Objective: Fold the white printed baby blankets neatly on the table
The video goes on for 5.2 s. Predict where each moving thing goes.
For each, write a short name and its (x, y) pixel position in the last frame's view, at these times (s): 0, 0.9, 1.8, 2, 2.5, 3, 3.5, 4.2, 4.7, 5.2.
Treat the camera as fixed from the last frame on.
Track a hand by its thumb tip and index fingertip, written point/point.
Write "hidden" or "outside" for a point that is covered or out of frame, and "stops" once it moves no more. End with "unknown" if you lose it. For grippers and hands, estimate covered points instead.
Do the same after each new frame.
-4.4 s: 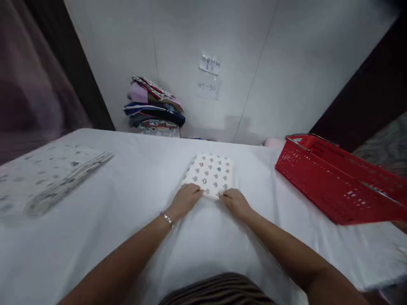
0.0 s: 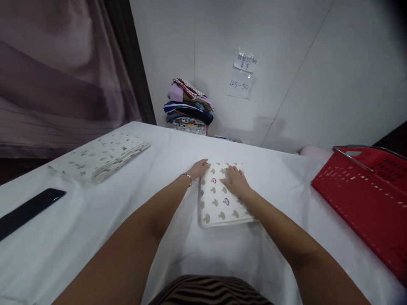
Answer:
white mushroom-print baby blanket: (224, 194) (223, 193) (229, 196) (230, 195) (232, 194) (232, 194) (233, 192) stops
left hand: (209, 165)/(208, 160) (203, 186)/(204, 180) (214, 223)/(217, 222) (214, 223)/(217, 222) (217, 222)/(218, 219) (216, 223)/(220, 220) (221, 225)/(224, 219) stops
right hand: (222, 180)/(226, 169) (224, 180)/(226, 173) (229, 220)/(225, 219) (229, 224)/(225, 222) (229, 220)/(226, 218) (229, 218)/(225, 217) (228, 218)/(224, 216) (269, 204)/(266, 213) (261, 205)/(264, 210) (262, 212)/(266, 216)

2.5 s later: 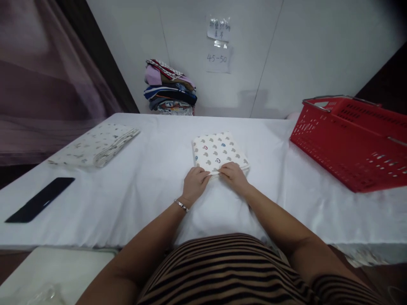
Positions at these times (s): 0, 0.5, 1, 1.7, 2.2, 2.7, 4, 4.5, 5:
left hand: (209, 175)/(210, 174) (209, 175)/(211, 174) (212, 176)/(215, 172) (213, 176)/(216, 171) (213, 175)/(216, 171) (212, 175)/(216, 171) (216, 172)/(216, 167) (221, 178)/(221, 163) (221, 172)/(219, 162)
right hand: (219, 172)/(217, 172) (219, 172)/(216, 172) (218, 172)/(215, 172) (251, 157)/(250, 164) (244, 158)/(248, 162) (246, 164)/(249, 166) (237, 155)/(235, 147) (222, 153)/(225, 144) (221, 149)/(225, 141)

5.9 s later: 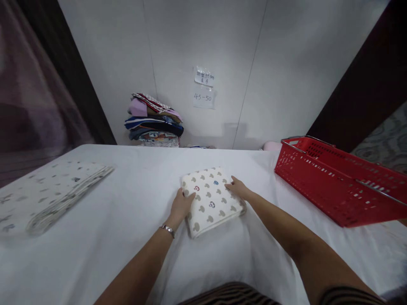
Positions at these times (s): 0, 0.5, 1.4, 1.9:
white mushroom-print baby blanket: (211, 198) (212, 199) (217, 204) (236, 202)
right hand: (226, 185)/(232, 176) (227, 189)/(227, 192) (225, 203)/(225, 199) (239, 222)/(246, 203)

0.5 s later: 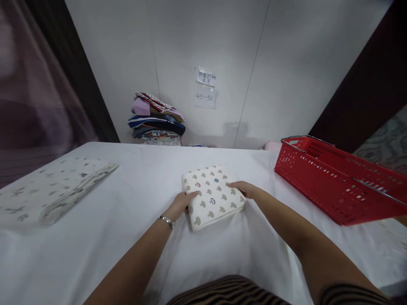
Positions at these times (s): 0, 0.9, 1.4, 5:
white mushroom-print baby blanket: (212, 195) (217, 199) (235, 197) hidden
left hand: (200, 192)/(196, 194) (220, 197)/(214, 192) (243, 209)/(236, 201) (105, 230)/(108, 220)
right hand: (227, 186)/(227, 189) (225, 199)/(225, 195) (238, 216)/(245, 198) unknown

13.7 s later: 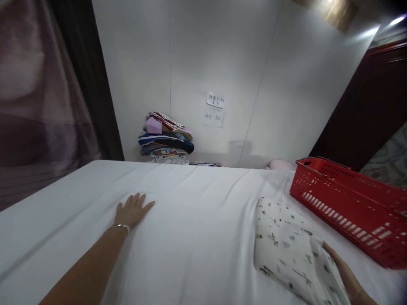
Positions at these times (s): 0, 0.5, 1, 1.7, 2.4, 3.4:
white plant-print baby blanket: (295, 248) (294, 250) (292, 248) (293, 251) (336, 252) (266, 228)
left hand: (151, 202)/(144, 194) (160, 192)/(154, 185) (172, 185)/(166, 180) (187, 198)/(183, 189) (235, 255)/(229, 230) outside
right hand: (317, 242)/(299, 245) (321, 240)/(302, 252) (317, 244)/(303, 249) (316, 246)/(304, 242) (349, 236)/(332, 229) (362, 278)/(359, 265)

